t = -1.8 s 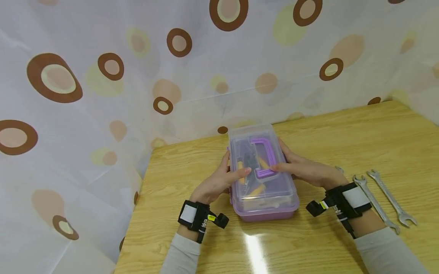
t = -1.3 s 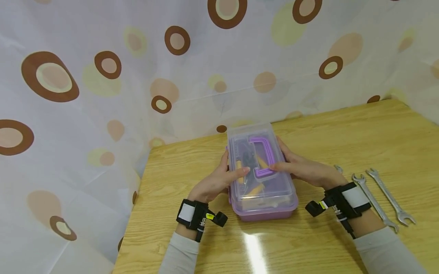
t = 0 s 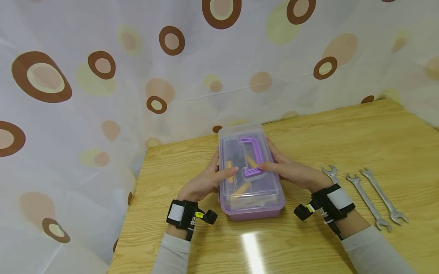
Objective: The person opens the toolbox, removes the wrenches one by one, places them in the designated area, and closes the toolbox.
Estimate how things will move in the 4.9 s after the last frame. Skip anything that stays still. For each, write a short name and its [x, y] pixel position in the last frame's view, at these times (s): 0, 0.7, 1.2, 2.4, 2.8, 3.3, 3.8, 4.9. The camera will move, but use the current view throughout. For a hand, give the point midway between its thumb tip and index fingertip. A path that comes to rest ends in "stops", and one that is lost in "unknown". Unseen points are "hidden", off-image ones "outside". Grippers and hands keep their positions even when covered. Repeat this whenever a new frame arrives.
purple toolbox with clear lid: [249, 173] [244, 174] [240, 175] [229, 180] [224, 182] [218, 183] [213, 184] [208, 184]
left hand: [235, 153] [231, 155] [226, 158] [215, 162] [211, 164] [205, 166] [200, 168] [195, 169]
right hand: [264, 148] [261, 150] [257, 151] [247, 154] [241, 155] [235, 156] [232, 158] [227, 158]

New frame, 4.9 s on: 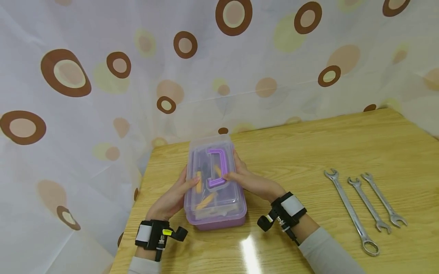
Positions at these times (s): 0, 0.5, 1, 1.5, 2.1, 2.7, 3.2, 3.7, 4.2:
purple toolbox with clear lid: [214, 182] [211, 182] [206, 183] [202, 183] [200, 183] [198, 184] [197, 184] [195, 186] [192, 186]
left hand: [202, 167] [199, 168] [195, 169] [191, 169] [189, 169] [187, 170] [186, 171] [184, 172] [182, 172]
right hand: [233, 158] [231, 158] [227, 159] [224, 161] [221, 161] [220, 162] [219, 162] [217, 164] [216, 164]

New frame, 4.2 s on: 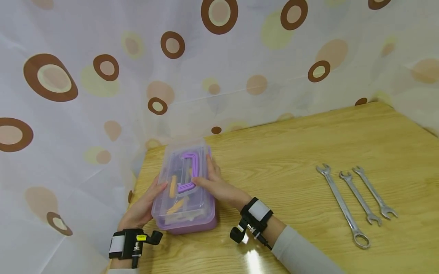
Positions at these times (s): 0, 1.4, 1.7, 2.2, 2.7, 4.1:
purple toolbox with clear lid: [185, 186] [174, 188] [169, 189] [163, 190] [155, 192] [148, 195]
left hand: [174, 173] [164, 175] [159, 177] [154, 179] [145, 179] [138, 182]

